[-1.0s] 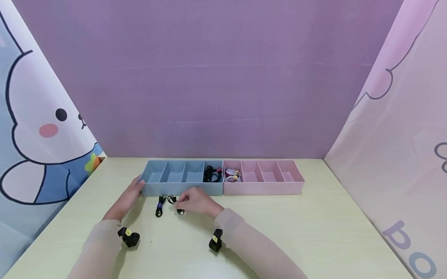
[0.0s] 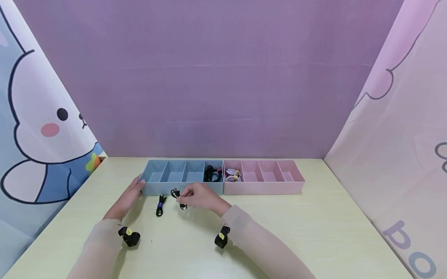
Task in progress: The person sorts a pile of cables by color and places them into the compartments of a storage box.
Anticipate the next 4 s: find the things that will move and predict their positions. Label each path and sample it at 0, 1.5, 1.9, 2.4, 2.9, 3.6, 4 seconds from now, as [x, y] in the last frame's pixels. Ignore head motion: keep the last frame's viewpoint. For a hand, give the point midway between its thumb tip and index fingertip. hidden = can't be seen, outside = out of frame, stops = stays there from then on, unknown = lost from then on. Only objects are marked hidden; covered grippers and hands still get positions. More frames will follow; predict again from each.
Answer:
coiled black cable: [179, 198] [197, 184] [203, 180] [209, 174] [212, 170] stops
right hand: [177, 202] [196, 186] [202, 183] [208, 177] [211, 172] stops

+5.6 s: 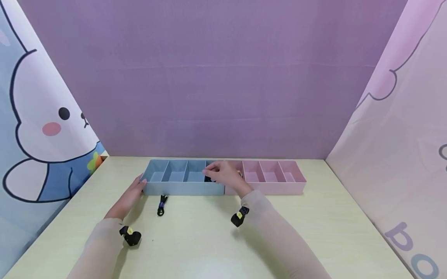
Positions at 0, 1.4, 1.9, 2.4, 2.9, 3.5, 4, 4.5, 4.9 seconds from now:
right hand: [201, 173] [177, 195] [172, 198] [168, 201] [161, 205] [158, 210] [162, 210] stops

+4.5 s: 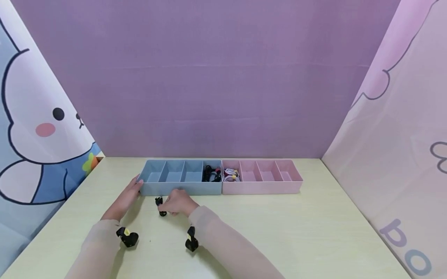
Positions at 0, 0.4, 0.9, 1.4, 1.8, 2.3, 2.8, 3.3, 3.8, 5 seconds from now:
black cable with purple tie: [161, 206] [160, 206] [162, 206] [165, 206] [166, 204] [167, 201] [167, 197] [168, 197] [173, 190] [194, 175]
right hand: [163, 211] [163, 211] [165, 210] [167, 210] [164, 210] [165, 206] [166, 202] [166, 201] [171, 193] [192, 178]

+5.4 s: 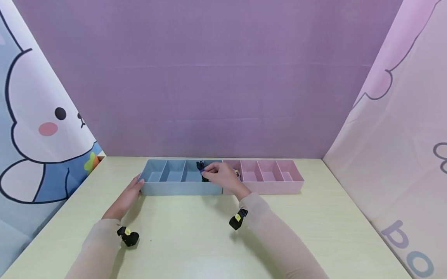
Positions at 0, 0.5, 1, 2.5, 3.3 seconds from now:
black cable with purple tie: [203, 170] [210, 167] [214, 165] hidden hidden
right hand: [200, 174] [209, 169] [213, 167] [216, 169] [227, 175]

